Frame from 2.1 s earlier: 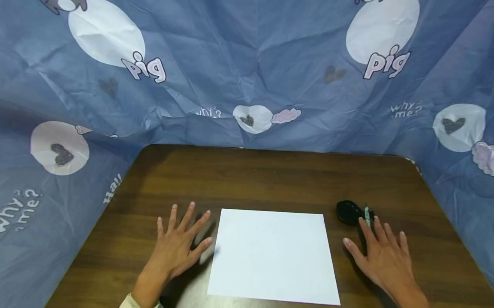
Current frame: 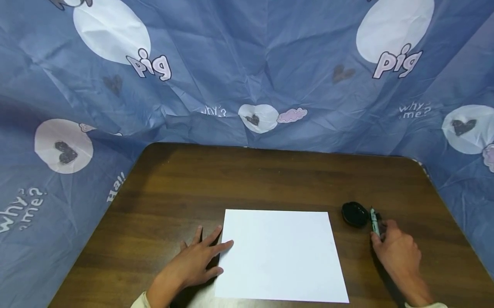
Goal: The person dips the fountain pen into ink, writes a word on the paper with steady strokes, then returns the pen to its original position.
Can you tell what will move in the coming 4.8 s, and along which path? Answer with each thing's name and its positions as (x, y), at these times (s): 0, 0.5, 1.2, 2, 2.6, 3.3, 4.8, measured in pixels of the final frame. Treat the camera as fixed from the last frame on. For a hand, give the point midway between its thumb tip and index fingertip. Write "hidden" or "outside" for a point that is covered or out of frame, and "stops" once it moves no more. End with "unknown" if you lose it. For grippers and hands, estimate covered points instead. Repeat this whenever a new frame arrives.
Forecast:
mint green fountain pen: (375, 225) (381, 219) (389, 217) (387, 229) (387, 236) (384, 235) (366, 222)
right hand: (371, 226) (375, 220) (381, 210) (373, 211) (370, 213) (365, 215) (350, 211)

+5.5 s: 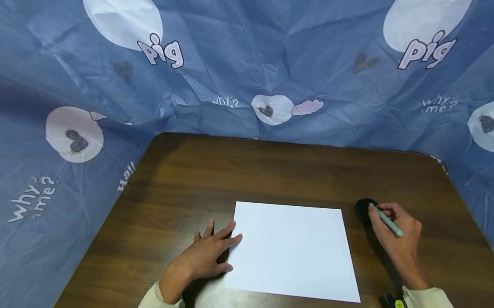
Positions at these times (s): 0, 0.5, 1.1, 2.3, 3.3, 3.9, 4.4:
mint green fountain pen: (387, 221) (375, 218) (337, 213) (281, 226) (276, 230) (277, 229) (286, 227)
right hand: (366, 204) (352, 203) (314, 201) (265, 221) (260, 225) (261, 225) (268, 225)

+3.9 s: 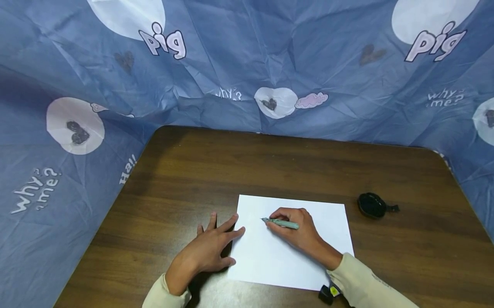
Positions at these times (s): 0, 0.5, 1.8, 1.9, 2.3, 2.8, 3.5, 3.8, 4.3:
mint green fountain pen: (280, 223) (288, 221) (337, 227) (342, 228) (346, 229) (332, 214) (308, 212) stops
right hand: (264, 219) (271, 219) (315, 222) (320, 223) (324, 224) (311, 208) (292, 206) stops

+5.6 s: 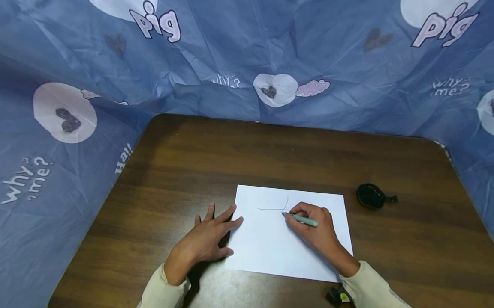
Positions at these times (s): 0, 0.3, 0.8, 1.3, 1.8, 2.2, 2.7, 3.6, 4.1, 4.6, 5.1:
mint green fountain pen: (300, 219) (297, 225) (286, 238) (268, 257) (276, 245) (301, 220) (303, 220) (303, 220) (306, 227) (315, 240) (333, 254)
right hand: (283, 212) (280, 217) (269, 229) (253, 247) (258, 236) (281, 213) (285, 211) (284, 212) (288, 218) (295, 230) (309, 239)

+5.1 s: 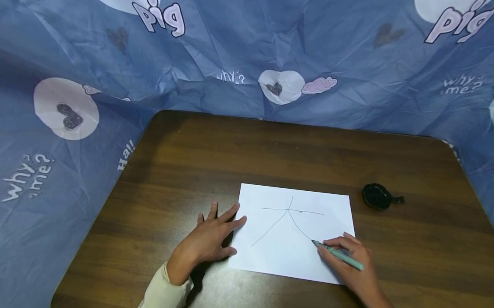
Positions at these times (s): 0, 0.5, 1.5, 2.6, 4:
mint green fountain pen: (338, 255) (341, 257) (352, 250) (407, 213) hidden
right hand: (313, 240) (316, 242) (332, 232) (397, 208) unknown

